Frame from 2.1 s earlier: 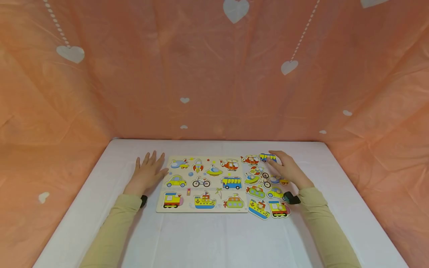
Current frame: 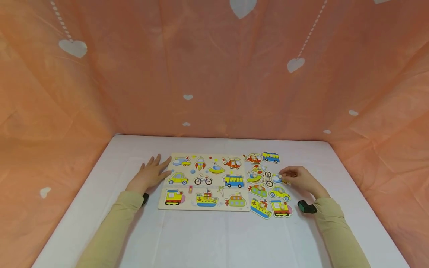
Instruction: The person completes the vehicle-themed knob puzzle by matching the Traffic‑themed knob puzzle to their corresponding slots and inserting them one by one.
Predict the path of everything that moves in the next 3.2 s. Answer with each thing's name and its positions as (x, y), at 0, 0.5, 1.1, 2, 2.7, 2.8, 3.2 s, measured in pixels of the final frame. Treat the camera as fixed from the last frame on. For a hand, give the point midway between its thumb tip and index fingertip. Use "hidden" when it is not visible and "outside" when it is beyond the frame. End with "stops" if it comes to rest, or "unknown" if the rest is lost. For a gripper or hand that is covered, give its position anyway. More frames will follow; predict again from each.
blue and yellow airplane puzzle piece: (281, 179) (279, 179) (281, 178) (258, 168) (228, 163) (224, 163) (205, 162)
right hand: (278, 177) (277, 178) (278, 176) (256, 166) (226, 161) (222, 161) (204, 160)

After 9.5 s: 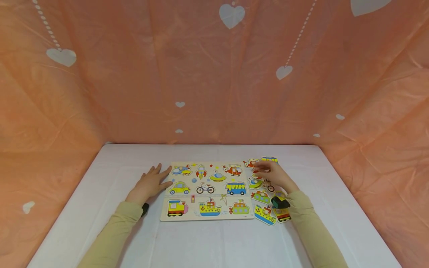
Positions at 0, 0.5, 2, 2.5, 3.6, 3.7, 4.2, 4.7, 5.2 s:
red and white rocket puzzle piece: hidden (258, 175) (258, 174) (258, 174) (254, 173) (254, 173) (253, 171) (246, 170) (235, 168)
right hand: (252, 170) (257, 171) (257, 174) (257, 174) (250, 172) (250, 172) (250, 169) (243, 167) (232, 166)

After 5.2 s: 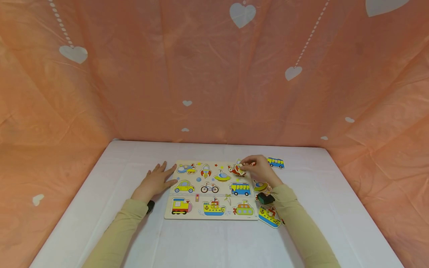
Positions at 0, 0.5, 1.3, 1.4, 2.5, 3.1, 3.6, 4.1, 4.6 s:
red and white rocket puzzle piece: (240, 169) (228, 168) (211, 170) (209, 171) (205, 172) stops
right hand: (237, 166) (226, 165) (209, 168) (208, 169) (203, 170) (203, 171) (204, 172) (213, 170) (222, 169)

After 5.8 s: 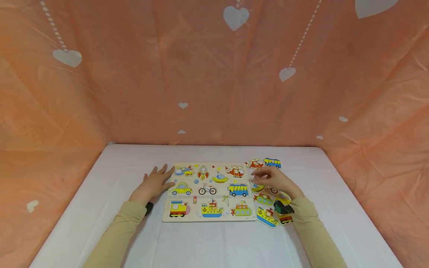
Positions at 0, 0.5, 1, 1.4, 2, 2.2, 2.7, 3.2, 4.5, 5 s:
yellow and blue UFO puzzle piece: (257, 187) (257, 187) (257, 187) (257, 187) (257, 186) (256, 186) (256, 186) (256, 184) (237, 177) (229, 178)
right hand: (250, 180) (256, 184) (256, 185) (256, 186) (256, 186) (256, 186) (255, 186) (256, 184) (236, 178) (228, 178)

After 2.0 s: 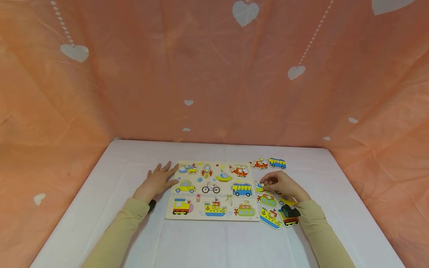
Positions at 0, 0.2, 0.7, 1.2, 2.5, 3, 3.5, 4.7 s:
yellow and blue UFO puzzle piece: (261, 187) (260, 187) (260, 186) (261, 184) (241, 177) (233, 177) (227, 178) (223, 177)
right hand: (260, 186) (260, 186) (259, 186) (260, 184) (240, 177) (232, 178) (226, 177) (221, 177)

